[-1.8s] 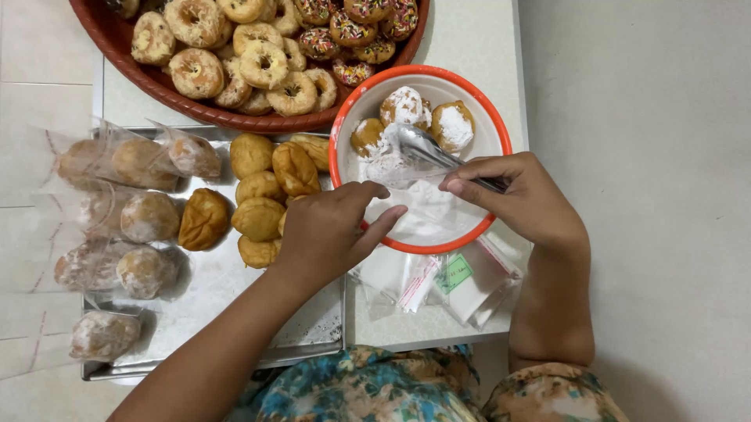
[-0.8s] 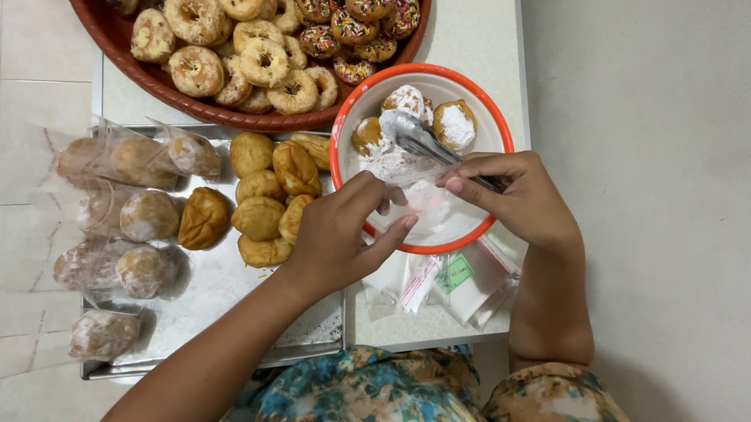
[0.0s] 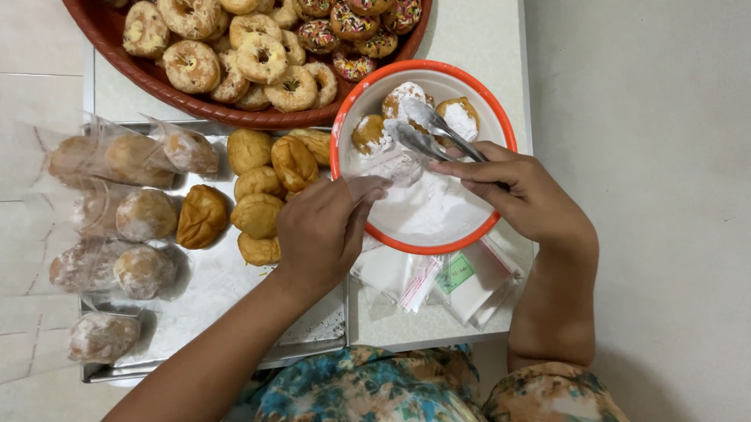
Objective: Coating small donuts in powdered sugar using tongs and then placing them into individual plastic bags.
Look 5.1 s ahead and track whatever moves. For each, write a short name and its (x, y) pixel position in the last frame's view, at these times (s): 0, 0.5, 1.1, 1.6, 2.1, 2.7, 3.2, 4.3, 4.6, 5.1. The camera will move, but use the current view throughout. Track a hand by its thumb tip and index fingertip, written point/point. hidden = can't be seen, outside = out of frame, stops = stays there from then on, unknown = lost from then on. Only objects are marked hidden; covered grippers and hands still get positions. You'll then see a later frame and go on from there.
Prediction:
metal tongs: (452, 145) (456, 138) (458, 141) (459, 124) (430, 154) (444, 146) (470, 124) (472, 137) (471, 128) (463, 141)
clear plastic bag: (393, 188) (393, 212) (390, 230) (390, 234) (404, 235) (398, 239) (399, 224) (399, 212) stops
left hand: (375, 196)/(385, 182) (383, 204)/(397, 197) (400, 220)/(385, 223) (388, 214)/(395, 209) (401, 223)/(398, 216) (401, 240)/(392, 240) (388, 214)/(390, 220) (383, 199)/(387, 211) (387, 203)/(391, 214) (382, 201)/(388, 208)
right hand: (465, 180)/(437, 169) (472, 171)/(461, 116) (480, 164)/(458, 137) (480, 153)/(463, 130) (457, 179)/(419, 163) (468, 168)/(432, 150) (480, 154)/(476, 116) (489, 144)/(475, 123) (488, 141)/(481, 116) (484, 144)/(469, 128)

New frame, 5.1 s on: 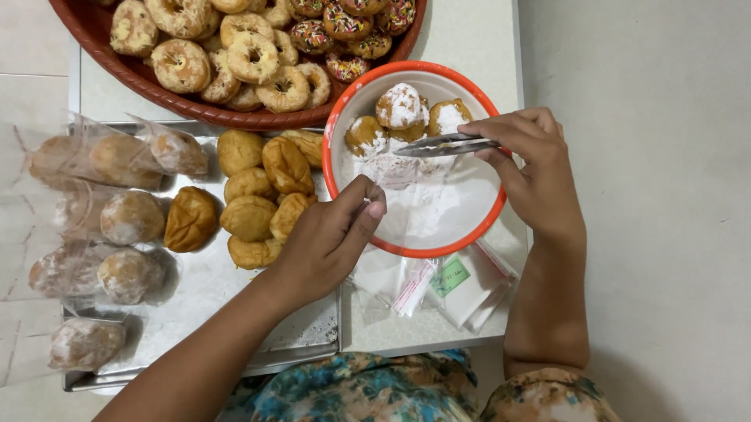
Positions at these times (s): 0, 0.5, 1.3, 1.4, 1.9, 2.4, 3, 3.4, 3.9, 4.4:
metal tongs: (458, 144) (451, 178) (445, 192) (444, 185) (446, 176) (463, 152) (456, 161) (452, 172) (457, 154) (456, 164)
clear plastic bag: (392, 216) (401, 220) (402, 214) (407, 210) (414, 195) (420, 181) (411, 182) (408, 182) (408, 171) (403, 169)
left hand: (375, 205)/(382, 212) (388, 219)/(385, 218) (384, 211)/(385, 208) (385, 208)/(386, 203) (414, 177)/(393, 128) (398, 164)/(384, 161) (383, 156)/(372, 154) (387, 161)/(374, 149) (394, 171)/(389, 152) (391, 171)/(390, 163)
right hand: (479, 148)/(464, 131) (471, 172)/(452, 164) (464, 185)/(446, 174) (464, 180)/(448, 169) (466, 173)/(446, 160) (480, 158)/(454, 143) (478, 167)/(454, 148) (472, 177)/(446, 160) (475, 162)/(457, 136) (459, 180)/(446, 152)

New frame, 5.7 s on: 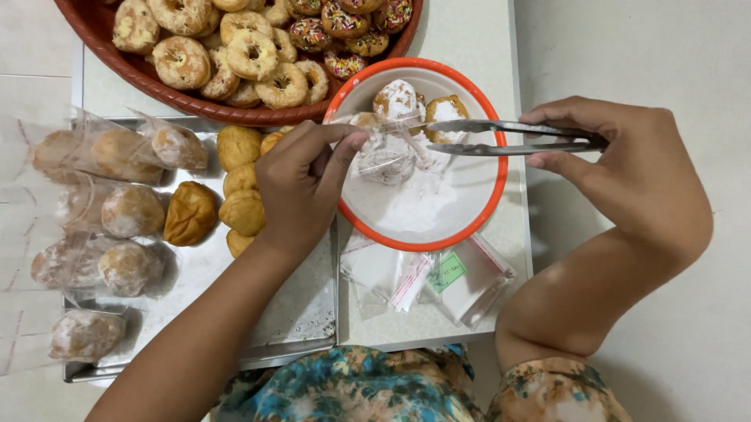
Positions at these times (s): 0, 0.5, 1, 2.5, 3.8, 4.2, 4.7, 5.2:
metal tongs: (516, 137) (463, 155) (469, 152) (512, 115) (513, 115) (513, 116) (467, 171) (454, 175)
sugar-coated oval donut: (386, 159) (386, 159) (397, 149) (441, 114) (444, 105) (441, 106) (396, 174) (397, 180)
right hand: (533, 159)/(527, 118) (468, 175)/(456, 134) (485, 163)/(472, 131) (529, 138)/(530, 98) (522, 144)/(526, 95) (522, 140)/(526, 98) (483, 195)/(457, 147) (472, 192)/(447, 153)

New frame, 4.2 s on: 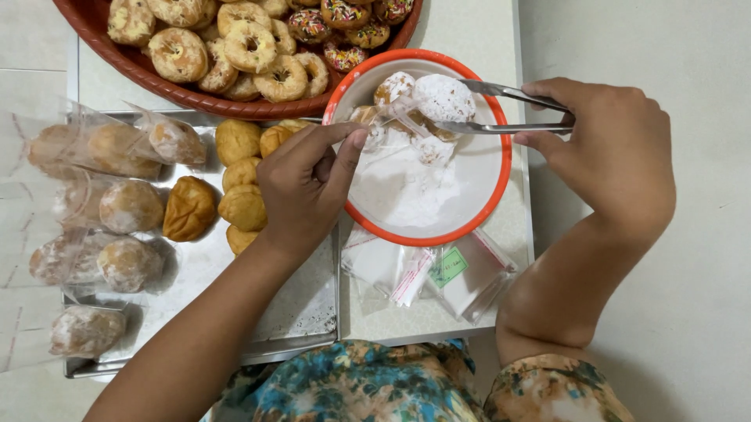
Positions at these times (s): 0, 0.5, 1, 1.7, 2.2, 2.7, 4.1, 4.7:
metal tongs: (516, 110) (469, 166) (456, 171) (508, 142) (577, 122) (549, 129) (526, 137) (523, 141)
clear plastic bag: (386, 138) (384, 136) (380, 136) (380, 136) (386, 139) (394, 150) (400, 157) (401, 156)
sugar-coated oval donut: (444, 101) (397, 171) (399, 178) (428, 143) (482, 119) (454, 126) (427, 142) (426, 146)
left hand: (359, 135)/(359, 132) (349, 135)/(351, 130) (345, 133)/(348, 129) (347, 133)/(347, 132) (355, 133)/(362, 126) (362, 141)/(363, 129) (373, 153)/(370, 140) (383, 161)/(376, 149)
right hand: (525, 135)/(529, 92) (485, 190)/(458, 142) (474, 188)/(449, 149) (524, 169)/(518, 118) (579, 160)/(587, 94) (553, 164)/(552, 100) (533, 172)/(526, 109) (529, 173)/(523, 111)

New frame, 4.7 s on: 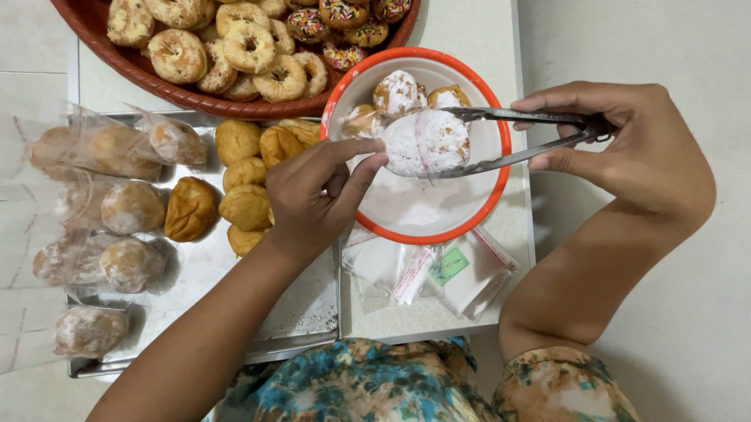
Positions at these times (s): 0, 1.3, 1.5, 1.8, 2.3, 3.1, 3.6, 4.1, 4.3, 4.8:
metal tongs: (522, 137) (515, 146) (516, 146) (513, 147) (517, 145) (509, 149) (513, 149) (480, 159) (467, 168) (467, 182)
clear plastic bag: (400, 154) (391, 176) (396, 174) (394, 176) (394, 172) (387, 180) (393, 177) (381, 154) (382, 152) (386, 136)
sugar-coated oval donut: (425, 143) (423, 174) (424, 171) (418, 175) (422, 170) (417, 179) (411, 177) (395, 147) (395, 144) (400, 118)
left hand: (382, 159)/(375, 147) (403, 187)/(385, 155) (386, 157)/(385, 151) (385, 155)/(382, 151) (383, 154)/(379, 148) (408, 191)/(393, 152) (412, 198)/(388, 166) (402, 167)/(370, 144) (400, 163)/(368, 141) (404, 139)/(367, 144)
right hand: (529, 169)/(522, 107) (526, 174)/(517, 119) (525, 173)/(519, 115) (524, 171)/(512, 118) (522, 171)/(521, 116) (519, 168)/(509, 122) (526, 174)/(516, 117) (496, 183)/(471, 130) (485, 184)/(467, 141) (459, 152)/(465, 117)

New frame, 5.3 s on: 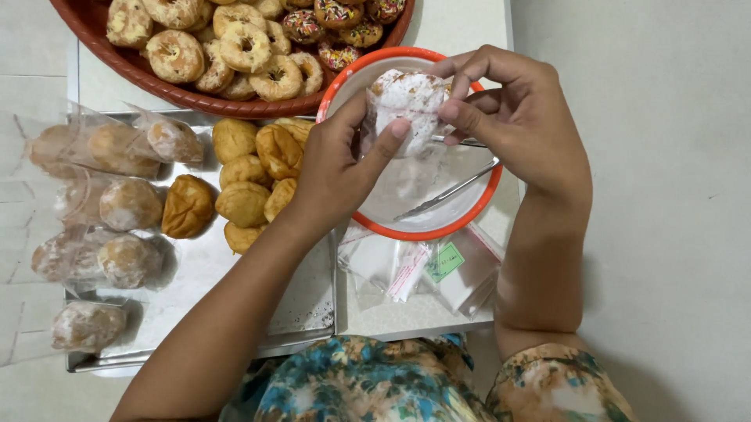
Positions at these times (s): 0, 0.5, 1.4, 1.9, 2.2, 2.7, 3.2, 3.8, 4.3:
clear plastic bag: (405, 138) (407, 149) (403, 147) (404, 142) (410, 128) (407, 137) (408, 146) (421, 146) (421, 143)
sugar-coated oval donut: (407, 113) (407, 137) (401, 147) (403, 141) (409, 129) (404, 146) (407, 154) (415, 157) (415, 154)
left hand: (402, 125)/(397, 117) (372, 117)/(372, 110) (364, 120)/(362, 111) (359, 119)/(357, 115) (413, 148)/(373, 88) (421, 158)/(407, 146) (425, 171)/(404, 146) (430, 174)/(396, 170) (429, 171)/(393, 167)
right hand: (435, 105)/(453, 107) (435, 115)/(452, 113) (428, 121)/(446, 123) (435, 122)/(448, 124) (458, 104)/(461, 113) (454, 80)/(475, 77) (417, 115)/(417, 126) (449, 90)/(454, 100) (462, 88)/(467, 98)

